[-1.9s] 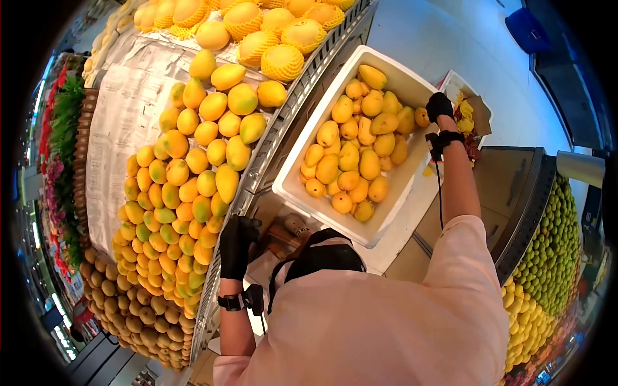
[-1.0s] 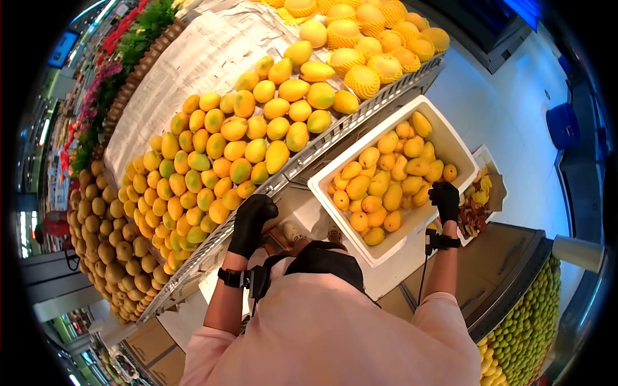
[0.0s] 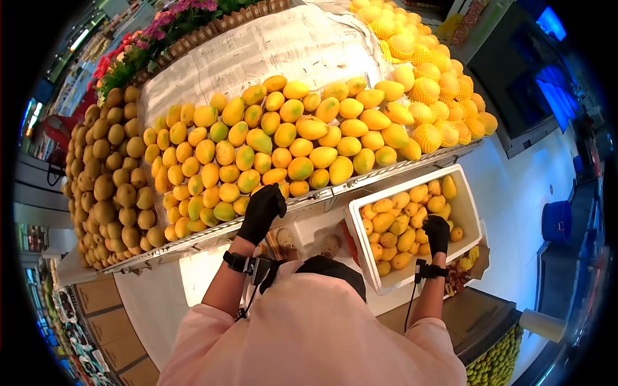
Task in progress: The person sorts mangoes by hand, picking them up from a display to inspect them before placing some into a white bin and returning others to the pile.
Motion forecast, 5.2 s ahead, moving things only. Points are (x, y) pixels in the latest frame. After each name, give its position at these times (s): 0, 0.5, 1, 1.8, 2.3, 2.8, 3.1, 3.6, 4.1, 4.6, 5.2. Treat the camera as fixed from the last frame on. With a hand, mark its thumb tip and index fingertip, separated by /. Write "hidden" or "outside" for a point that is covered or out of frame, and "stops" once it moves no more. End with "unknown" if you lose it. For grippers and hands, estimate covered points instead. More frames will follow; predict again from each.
yellow mango with dark spots: (275, 84) (275, 84) (275, 84) (275, 84) (270, 86) (275, 86) (276, 84) (281, 70) (269, 108) (237, 142) (213, 164)
left hand: (277, 192)/(279, 203) (225, 162)/(227, 178) (199, 157)/(204, 167) (182, 165)/(185, 177) (177, 184)/(182, 196) (179, 185)/(184, 198) (177, 183)/(181, 196) (181, 174)/(185, 187) (193, 168)/(198, 168) (199, 172)/(202, 163) (201, 188)/(197, 169)
right hand: (426, 221)/(427, 217) (412, 209)/(409, 214) (380, 187)/(380, 189) (305, 93)/(307, 82) (267, 95)/(260, 76) (271, 93)/(264, 78) (270, 90)/(266, 76) (264, 72)/(272, 62) (250, 128)/(252, 105) (216, 150)/(223, 129) (208, 163)/(211, 149)

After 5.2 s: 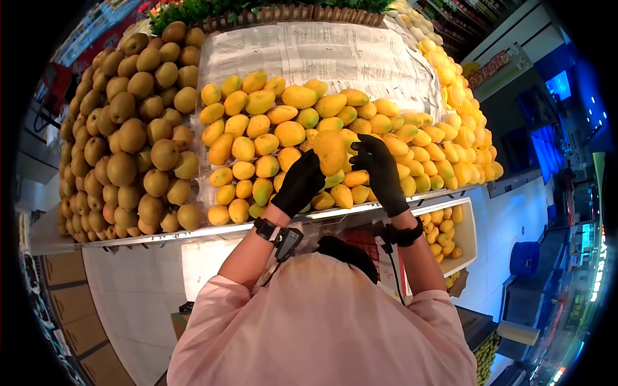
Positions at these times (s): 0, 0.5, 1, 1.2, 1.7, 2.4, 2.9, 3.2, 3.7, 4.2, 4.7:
yellow mango with dark spots: (329, 152) (334, 156) (352, 155) (352, 166) (370, 168) (438, 212) (463, 243) (472, 251) (465, 244) (454, 242) (451, 241)
left hand: (323, 173)/(325, 153) (323, 167)/(325, 150) (332, 169)/(333, 151) (334, 186)/(339, 178) (359, 188)/(371, 173) (422, 211)/(425, 202) (420, 204)/(420, 206) (418, 205)/(419, 207) (403, 215)/(406, 213) (400, 209)/(397, 217) (402, 209)/(398, 218)
right hand: (360, 153)/(358, 140) (339, 173)/(348, 153) (346, 174)/(360, 143) (353, 175)/(361, 148) (387, 183)/(392, 156) (443, 222)/(437, 209) (454, 252)/(457, 245) (470, 254)/(469, 250) (465, 240)/(461, 243) (454, 236)/(451, 243) (453, 235)/(450, 241)

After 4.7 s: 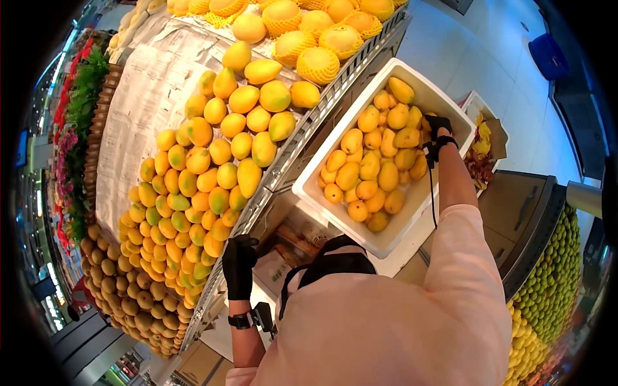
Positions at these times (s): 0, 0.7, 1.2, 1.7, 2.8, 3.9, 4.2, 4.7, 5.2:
yellow mango with pink blush: (196, 105) (196, 105) (196, 105) (196, 105) (196, 105) (184, 119) (173, 107) (150, 152) (144, 203)
left hand: (230, 240)/(248, 238) (226, 247)/(232, 255) (199, 253)/(204, 249) (166, 258)/(175, 258) (151, 262)/(154, 260) (159, 274)/(160, 269) (158, 275)/(160, 272) (147, 259)/(151, 255) (134, 257)/(130, 245)
right hand: (424, 114)/(429, 122) (440, 118)/(439, 120) (411, 138)/(408, 129) (340, 154)/(339, 151) (176, 152)/(180, 143) (166, 148)/(162, 132) (145, 141)/(148, 125) (124, 192)/(125, 189) (128, 252)/(121, 231)

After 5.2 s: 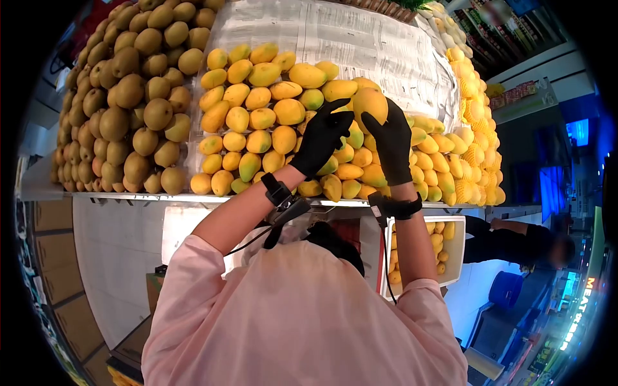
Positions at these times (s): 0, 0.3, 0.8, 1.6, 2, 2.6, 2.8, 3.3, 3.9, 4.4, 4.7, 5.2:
yellow mango with pink blush: (370, 107) (365, 106) (332, 107) (335, 141) (344, 152) (393, 172) (418, 188) (424, 237) (421, 269) (422, 264) (427, 257) (397, 240)
left hand: (349, 119)/(348, 105) (357, 140)/(348, 108) (316, 122)/(322, 115) (318, 151)/(325, 135) (324, 171)/(328, 167) (327, 150)/(339, 165) (350, 171)/(359, 181) (384, 199)/(384, 203) (392, 228)/(397, 221) (360, 237)/(366, 233) (354, 237)/(354, 239) (357, 235)/(357, 248)
right hand: (365, 115)/(377, 98) (354, 116)/(370, 98) (358, 134)/(362, 117) (322, 165)/(338, 119) (337, 164)/(349, 133) (383, 192)/(394, 176) (410, 208)/(420, 196) (432, 257)/(431, 247) (432, 282)/(426, 273) (425, 272)/(429, 266) (430, 265)/(431, 260) (404, 248)/(407, 241)

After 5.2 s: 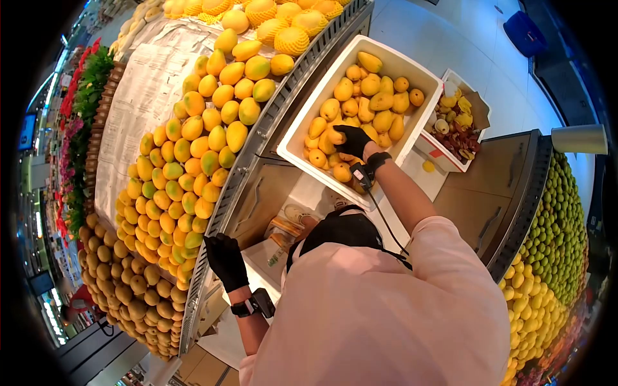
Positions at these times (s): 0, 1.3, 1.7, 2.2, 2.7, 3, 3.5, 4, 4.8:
yellow mango with pink blush: (337, 135) (409, 113) (410, 112) (408, 111) hidden hidden hidden hidden hidden
left hand: (205, 238)/(216, 244) (207, 200)/(216, 206) (207, 199)/(216, 206) (206, 209)/(214, 213) (200, 222)/(209, 228) (208, 234)/(214, 245) (186, 228)/(193, 242) (162, 244)/(167, 248) (150, 269)/(157, 276)
right hand: (337, 140)/(334, 129) (406, 106)/(402, 111) (410, 105)/(401, 113) (402, 109)/(412, 112) (398, 109)/(399, 112) (389, 110)/(392, 110) (367, 103)/(365, 99) (335, 107)/(333, 106) (245, 150)/(240, 149)

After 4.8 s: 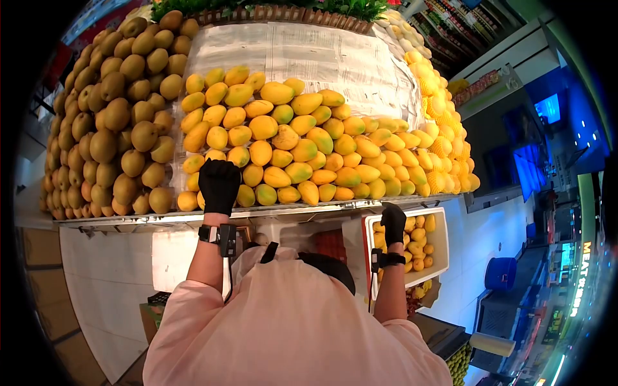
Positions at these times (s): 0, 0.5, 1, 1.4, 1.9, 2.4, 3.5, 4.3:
yellow mango with greenish tint: (295, 87) (295, 87) (295, 87) (295, 87) (295, 87) (296, 87) (318, 139) (297, 140)
left hand: (210, 159)/(210, 176) (190, 157)/(193, 175) (192, 171)/(197, 185) (199, 166)/(202, 175) (221, 165)/(224, 170) (217, 168)/(220, 172) (271, 172)/(278, 158) (287, 155)/(281, 144)
right hand: (388, 210)/(385, 205) (377, 183)/(371, 180) (358, 144)/(352, 139) (323, 97)/(323, 98) (293, 82)/(299, 78) (285, 81)/(294, 86) (319, 148)/(319, 137) (299, 146)/(305, 133)

